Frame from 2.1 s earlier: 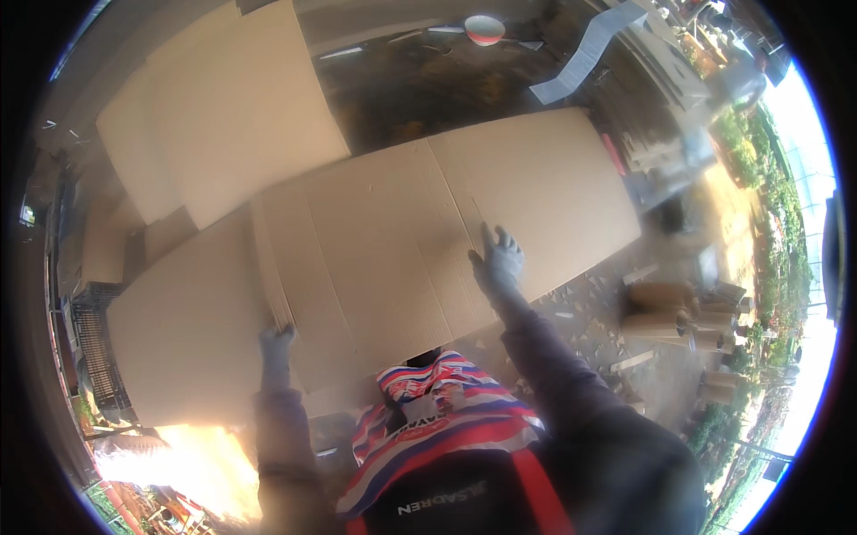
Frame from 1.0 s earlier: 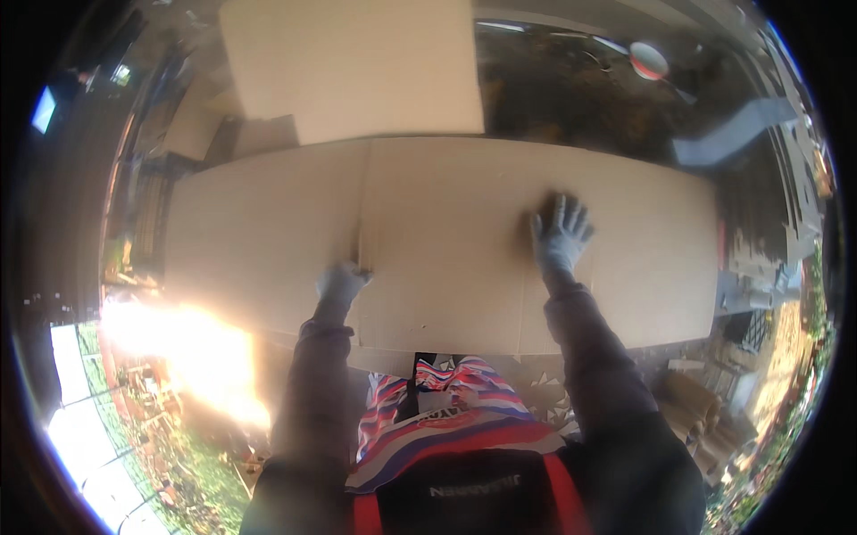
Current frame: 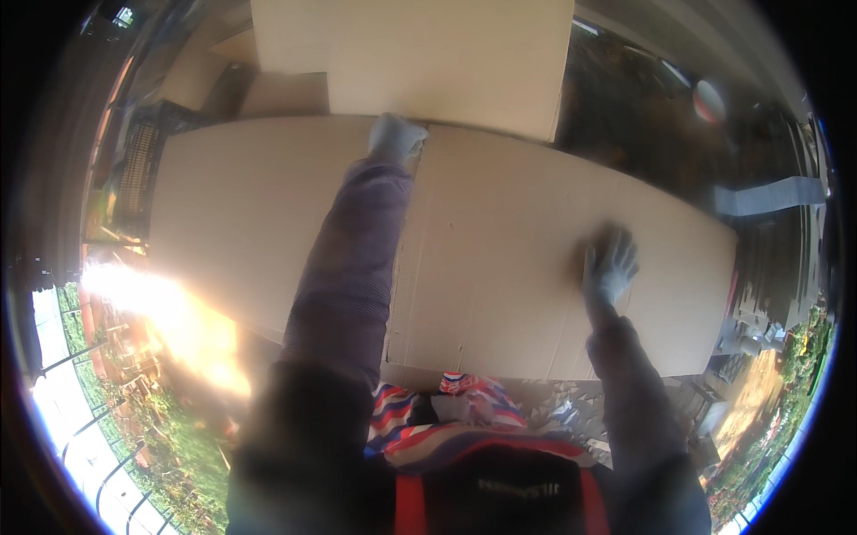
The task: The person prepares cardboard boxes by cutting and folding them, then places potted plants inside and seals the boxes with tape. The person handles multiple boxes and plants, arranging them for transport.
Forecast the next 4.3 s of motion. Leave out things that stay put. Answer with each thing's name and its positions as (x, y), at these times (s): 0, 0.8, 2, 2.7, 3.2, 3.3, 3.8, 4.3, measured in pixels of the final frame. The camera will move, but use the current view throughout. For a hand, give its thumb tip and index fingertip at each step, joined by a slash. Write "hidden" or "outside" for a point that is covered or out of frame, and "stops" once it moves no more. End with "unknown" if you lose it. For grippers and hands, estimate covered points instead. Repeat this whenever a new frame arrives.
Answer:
creased cardboard template sheet: (506, 261) (527, 252) (326, 226) (334, 232) (308, 227) (310, 224) (303, 223) (299, 225)
left hand: (420, 137)/(413, 142) (449, 247)/(444, 246) (238, 212)/(238, 215) (259, 217)/(251, 216) (254, 222)/(232, 214) (259, 222)/(241, 215) (246, 210)/(243, 215) (294, 202)/(279, 182)
right hand: (587, 250)/(615, 227) (623, 246)/(650, 235) (392, 189)/(428, 163) (413, 187)/(451, 163) (421, 189)/(454, 160) (424, 188)/(457, 160) (438, 188)/(467, 160) (458, 184)/(485, 162)

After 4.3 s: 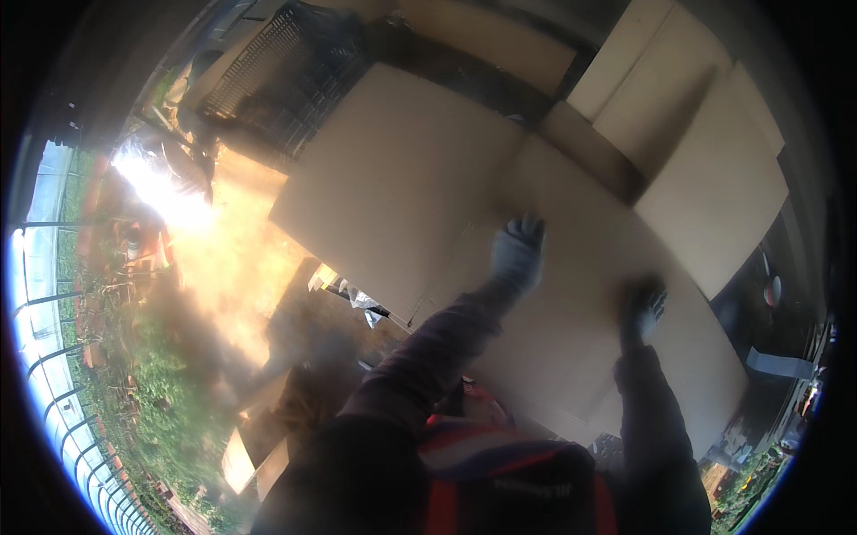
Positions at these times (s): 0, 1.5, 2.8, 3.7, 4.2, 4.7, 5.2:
creased cardboard template sheet: (552, 288) (552, 288) (552, 288) (589, 296) (720, 359) (775, 265) (773, 241)
left hand: (527, 245)/(530, 221) (412, 248)/(404, 225) (506, 131)/(494, 113) (441, 239)/(448, 229) (649, 344)/(636, 304) (744, 248)/(739, 236) (762, 233)/(755, 210)
right hand: (638, 291)/(661, 284) (621, 277)/(652, 276) (624, 290)/(654, 285) (617, 378)/(627, 364) (675, 450)/(683, 447) (634, 477)/(636, 472) (665, 463)/(660, 458)

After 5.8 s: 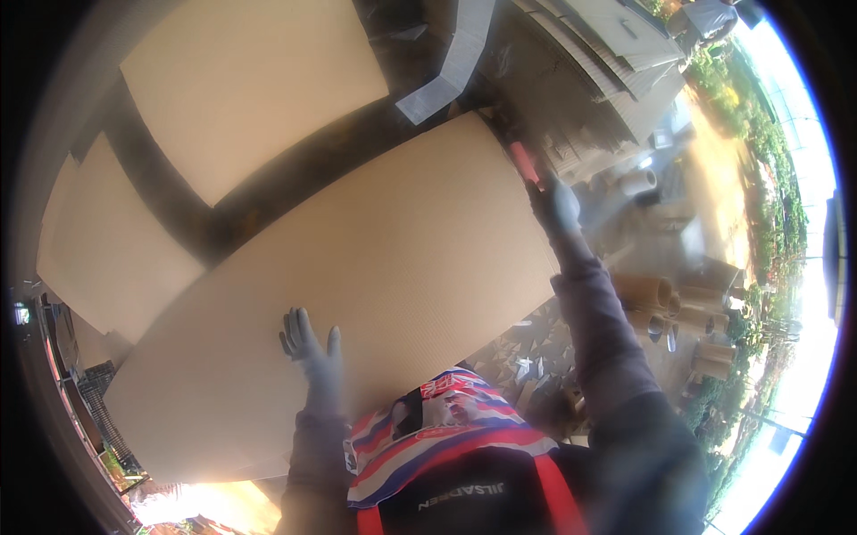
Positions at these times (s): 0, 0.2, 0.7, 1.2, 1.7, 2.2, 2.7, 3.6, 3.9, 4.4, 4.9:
red utility knife: (525, 163) (522, 153) (460, 307) (327, 387) (295, 422) (333, 282) (314, 238) (323, 238) (331, 256) (353, 307) (452, 466)
left hand: (332, 332)/(301, 312) (336, 325)/(310, 307) (334, 317)/(310, 303) (322, 380)/(354, 359) (279, 409)/(311, 409) (294, 269)/(274, 248) (307, 278)/(285, 252) (313, 278)/(289, 249) (315, 278)/(291, 250) (310, 275)/(286, 248) (308, 272)/(286, 245)
right hand: (535, 191)/(543, 188) (530, 163)/(538, 162) (475, 301)/(448, 297) (343, 395)/(341, 388) (317, 425)/(310, 412) (321, 261)/(331, 263) (314, 231)/(324, 226) (319, 227)/(328, 222) (331, 244)/(338, 239) (360, 300)/(366, 293) (454, 428)/(462, 420)

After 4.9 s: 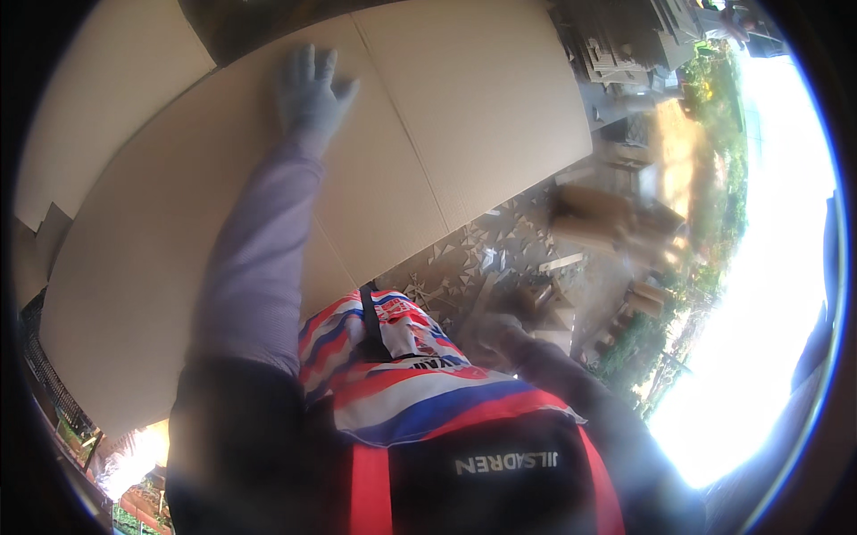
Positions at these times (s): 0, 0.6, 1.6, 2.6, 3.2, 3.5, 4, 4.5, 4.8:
long cardboard sheet: (308, 174) (308, 174) (308, 174) (203, 230) (285, 199) (344, 170) (320, 196) stops
red utility knife: (485, 328) (521, 227) (379, 205) (470, 223) (571, 201) (616, 186) (510, 154) (397, 88) (399, 90)
cut cardboard panel: (475, 100) (502, 89) outside outside stops
left hand: (353, 85)/(331, 52) (352, 84)/(335, 54) outside (214, 339)/(189, 336) (313, 280)/(291, 259) (374, 154)/(361, 122) (382, 133)/(372, 104) (392, 134)/(376, 99) (394, 134)/(378, 100)
right hand: (477, 287)/(482, 280) (521, 207)/(509, 210) (377, 182)/(367, 193) (446, 216)/(449, 211) (557, 198)/(559, 196) (602, 177)/(604, 176) (513, 131)/(508, 139) (382, 66)/(391, 68) (383, 66)/(391, 65)

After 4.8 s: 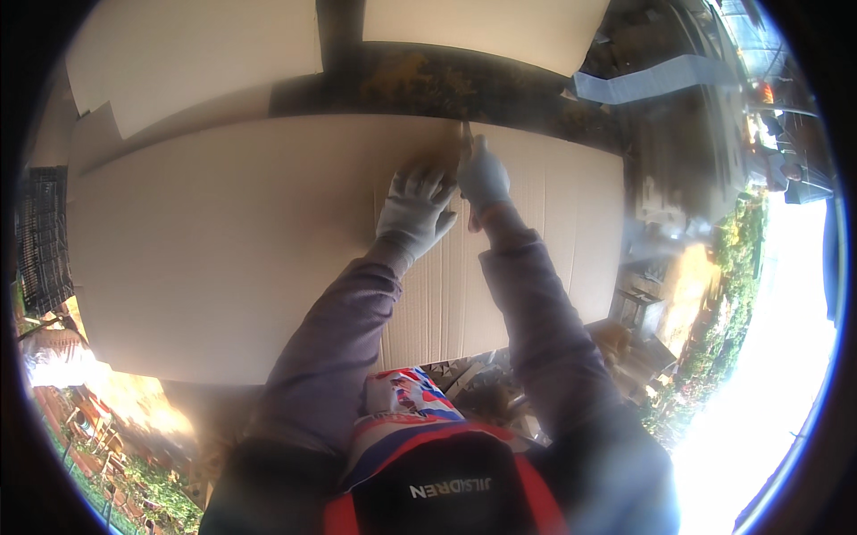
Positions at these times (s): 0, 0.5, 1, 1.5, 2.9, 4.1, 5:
long cardboard sheet: (355, 241) (355, 241) (355, 241) (355, 241) (355, 241) (272, 236) (414, 223)
red utility knife: (470, 174) (471, 179) (474, 244) (470, 391) (403, 266) (501, 330) (620, 311)
cut cardboard panel: hidden hidden hidden (540, 250) outside (481, 27) (481, 27)
left hand: (452, 215)/(450, 178) (452, 215)/(446, 184) (451, 206)/(451, 180) (450, 204)/(451, 176) outside (311, 301)/(307, 262) (480, 282)/(494, 255)
right hand: (465, 146)/(471, 147) (465, 160)/(474, 151) (472, 225)/(475, 211) (464, 383)/(468, 374) (407, 241)/(398, 247) (484, 305)/(484, 306) (610, 292)/(609, 288)

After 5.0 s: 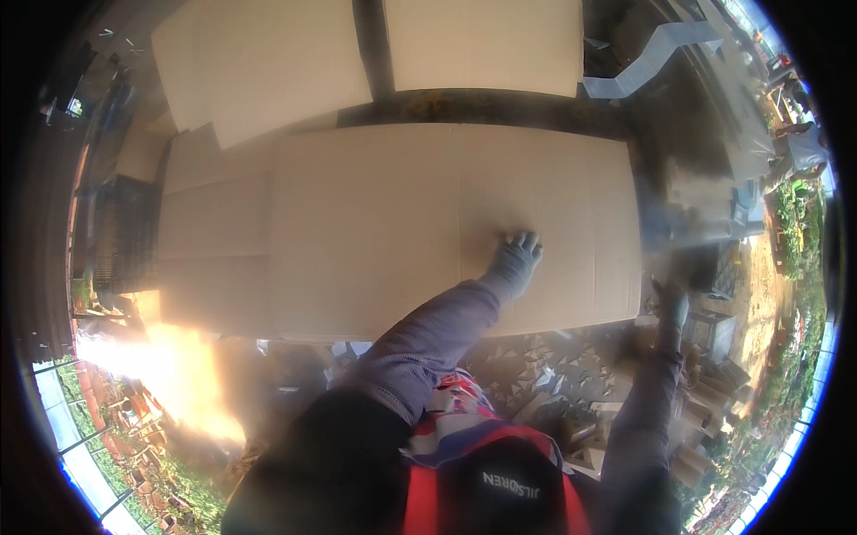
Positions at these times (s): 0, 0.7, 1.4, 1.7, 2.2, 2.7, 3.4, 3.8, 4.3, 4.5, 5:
long cardboard sheet: (462, 227) (452, 230) (437, 230) stops
red utility knife: (668, 297) (490, 194) (476, 171) (471, 166) (480, 167) (480, 258) (529, 341) (462, 366) (488, 376) (517, 328) (648, 197)
cut cardboard panel: hidden hidden hidden hidden hidden hidden (554, 218) (486, 231) (439, 159) (459, 48) (478, 5)
left hand: (521, 273)/(533, 247) (448, 243)/(448, 234) (451, 189)/(445, 159) (450, 190)/(444, 159) (453, 189)/(445, 158) (454, 185)/(446, 156) (448, 178)/(442, 155) (455, 266)/(455, 263) (353, 218)/(354, 210) (358, 114)/(357, 107) (404, 37)/(391, 36)
right hand: (654, 277)/(654, 275) (491, 168)/(485, 177) (470, 150)/(478, 154) (464, 146)/(472, 146) (469, 150)/(475, 141) (477, 253)/(484, 245) (537, 322)/(525, 314) (474, 349)/(455, 346) (512, 355)/(498, 344) (534, 307)/(524, 301) (642, 191)/(646, 173)

